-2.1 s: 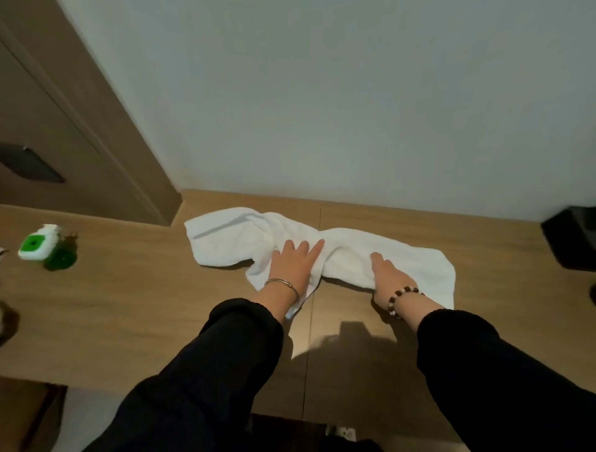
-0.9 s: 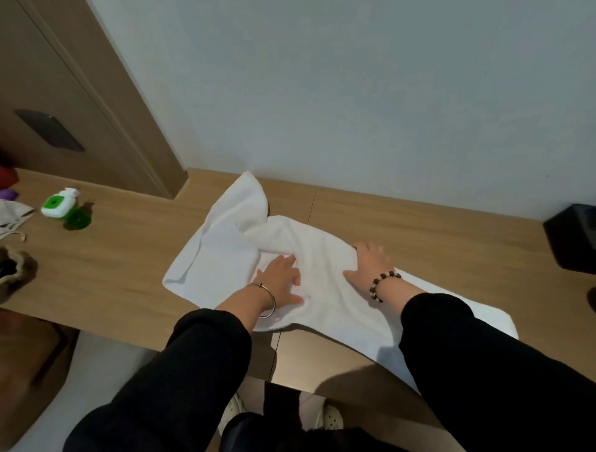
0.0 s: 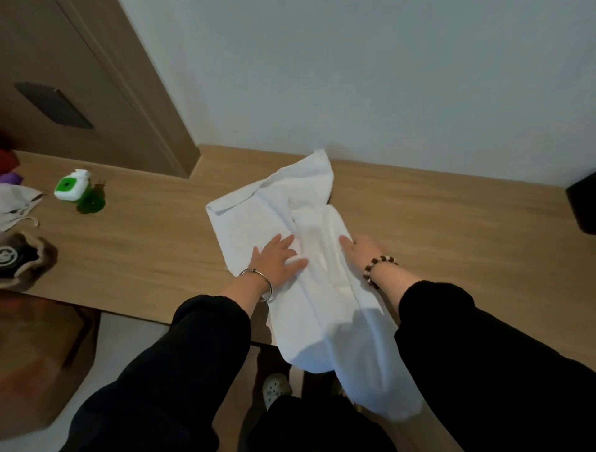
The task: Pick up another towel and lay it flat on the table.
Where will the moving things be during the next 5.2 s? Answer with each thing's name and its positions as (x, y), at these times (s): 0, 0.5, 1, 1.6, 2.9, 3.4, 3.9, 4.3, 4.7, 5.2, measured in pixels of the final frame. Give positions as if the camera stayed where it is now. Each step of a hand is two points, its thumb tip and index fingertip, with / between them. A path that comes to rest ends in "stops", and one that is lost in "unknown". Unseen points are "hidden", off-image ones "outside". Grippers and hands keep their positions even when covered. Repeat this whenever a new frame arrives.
white towel: (317, 284) (300, 284) (299, 274) (313, 259) (314, 258) (316, 286) (293, 293) (289, 295) (294, 297) (298, 294)
left hand: (305, 258)/(301, 259) (240, 248)/(247, 236) (253, 210)/(255, 219) (209, 138)/(206, 142) (223, 155)/(228, 137) (248, 223)/(247, 213) (317, 248)/(305, 218) (309, 233)/(301, 215) (303, 232)/(299, 216) (302, 228)/(296, 213)
right hand: (342, 235)/(349, 256) (327, 229)/(322, 237) (322, 207)/(309, 196) (433, 127)/(432, 131) (403, 114)/(405, 117) (399, 229)/(399, 233) (379, 236)/(372, 218) (340, 227)/(330, 222) (365, 228)/(371, 225) (369, 264)/(355, 260)

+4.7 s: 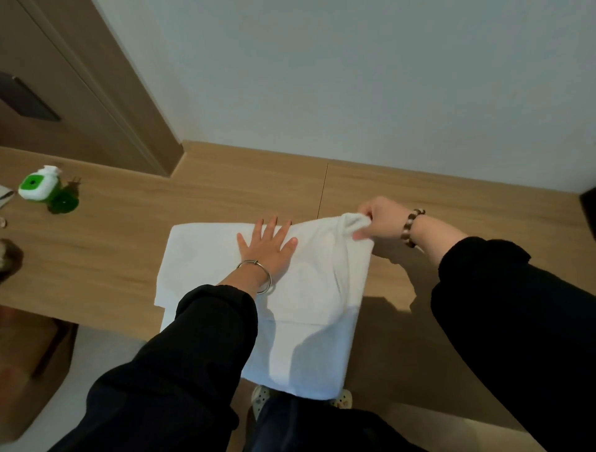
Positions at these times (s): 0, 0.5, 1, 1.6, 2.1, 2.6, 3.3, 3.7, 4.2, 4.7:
white towel: (277, 309) (282, 307) (289, 305) (285, 305) (293, 295) (286, 293) (283, 301) (292, 285) (293, 148) (320, 10)
left hand: (290, 238)/(287, 219) (289, 233)/(284, 216) (293, 230)/(280, 212) (299, 233)/(284, 206) (307, 219)/(294, 194) (238, 224)/(220, 203) (216, 256)/(213, 263) (218, 160)/(238, 164) outside outside
right hand: (357, 235)/(363, 232) (360, 276)/(345, 271) (364, 263)/(360, 271) (374, 209)/(365, 212) (337, 207)/(354, 215) (351, 228)/(350, 202) (355, 251)/(361, 253) (375, 180)/(369, 183) outside outside

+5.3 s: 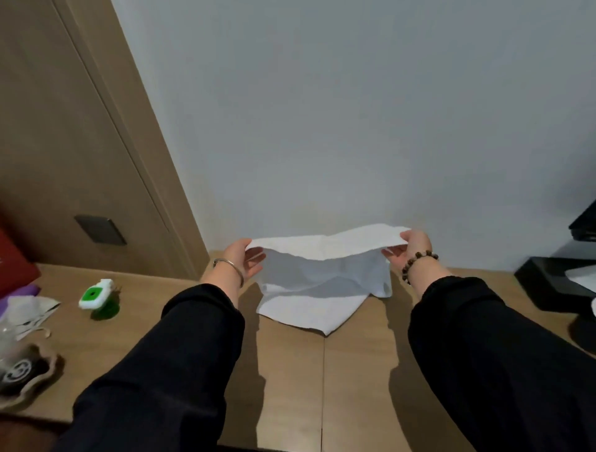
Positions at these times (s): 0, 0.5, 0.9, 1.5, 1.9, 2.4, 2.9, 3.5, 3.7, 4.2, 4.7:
white towel: (324, 278) (320, 279) (321, 276) (324, 282) (329, 277) (305, 255) (300, 242) (330, 344) (328, 356) (326, 352) (324, 331)
left hand: (251, 242)/(258, 244) (251, 304)/(243, 285) (292, 313)/(305, 287) (300, 306)/(296, 304) (308, 279)/(303, 276) (258, 195)/(266, 190) (229, 198)/(229, 208) (248, 257)/(242, 240) (268, 304)/(265, 282) (303, 350)/(284, 316) (300, 325)/(282, 301)
right hand: (397, 239)/(391, 235) (319, 321)/(329, 284) (316, 315)/(322, 288) (333, 305)/(331, 303) (336, 261)/(341, 258) (352, 197)/(343, 197) (357, 188)/(364, 201) (386, 238)/(392, 228) (375, 285)/(376, 269) (337, 335)/(340, 311) (332, 315)/(334, 294)

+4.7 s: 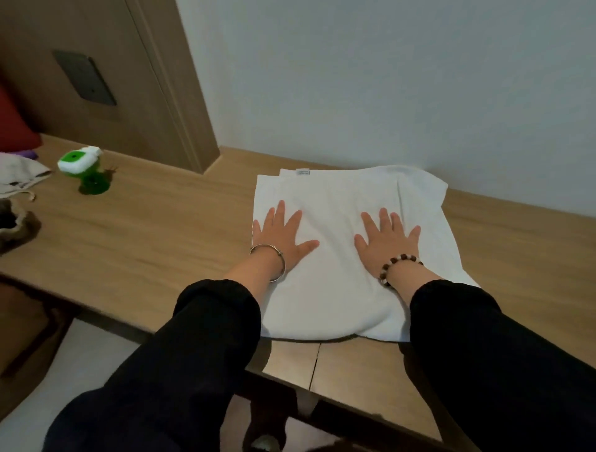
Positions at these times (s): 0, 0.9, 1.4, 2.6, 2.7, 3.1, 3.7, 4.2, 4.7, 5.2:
white towel: (345, 253) (360, 294) (337, 274) (336, 268) (336, 268) (329, 264) (338, 275) (356, 273) (373, 277) (366, 297)
left hand: (314, 240)/(296, 210) (237, 323)/(254, 300) (366, 319)/(363, 279) (320, 278)/(330, 281) (320, 278)/(330, 282) (319, 277)/(330, 277) (378, 330)/(379, 307) (358, 308)/(353, 295) (330, 310)/(314, 312) (330, 284)/(316, 283)
right hand: (358, 235)/(365, 211) (411, 317)/(408, 304) (437, 292)/(449, 273) (450, 281)/(433, 291) (404, 304)/(419, 313) (428, 286)/(430, 296) (440, 269)/(448, 263) (429, 290)/(413, 274) (433, 280)/(428, 275) (435, 306)/(434, 271)

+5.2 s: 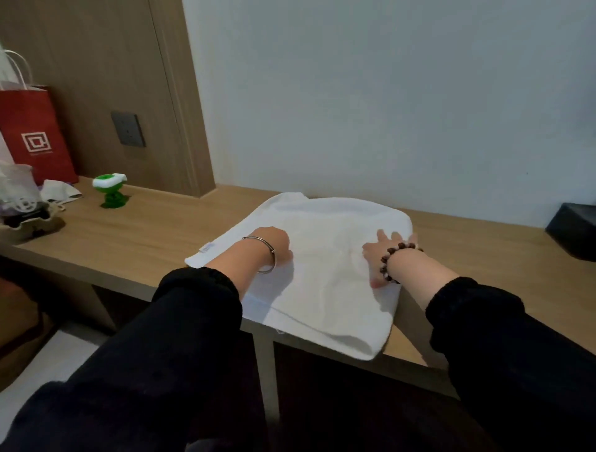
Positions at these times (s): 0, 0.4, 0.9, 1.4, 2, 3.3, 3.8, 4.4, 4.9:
white towel: (317, 266) (320, 312) (328, 283) (330, 258) (331, 244) (342, 231) (336, 249) stops
left hand: (286, 250)/(277, 255) (303, 263)/(309, 248) (312, 239)/(303, 223) (310, 215)/(300, 204) (273, 234)/(276, 229) (236, 236)/(242, 237) (247, 264)/(245, 267) (242, 290)/(237, 297) (242, 299)/(250, 278)
right hand: (371, 270)/(372, 248) (336, 267)/(358, 259) (350, 233)/(355, 229) (342, 210)/(346, 201) (355, 244)/(357, 239) (425, 219)/(427, 230) (432, 259)/(442, 247) (303, 280)/(314, 272) (259, 289)/(253, 264)

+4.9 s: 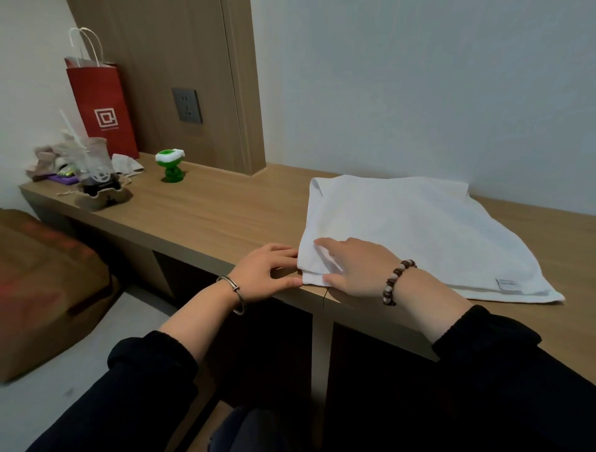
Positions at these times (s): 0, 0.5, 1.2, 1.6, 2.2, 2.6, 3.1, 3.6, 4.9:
left hand: (303, 277)/(310, 257) (308, 282)/(309, 256) (310, 280)/(313, 257) (304, 284)/(313, 248) (314, 290)/(320, 276) (293, 217)/(298, 216) (315, 189)/(315, 190) (304, 193)/(304, 190) (290, 257)/(310, 223)
right hand: (320, 269)/(314, 243) (328, 261)/(317, 249) (335, 280)/(337, 280) (325, 272)/(329, 277) (336, 224)/(347, 210) (325, 232)/(337, 214) (327, 236)/(335, 217) (326, 238)/(333, 219) (343, 254)/(332, 244)

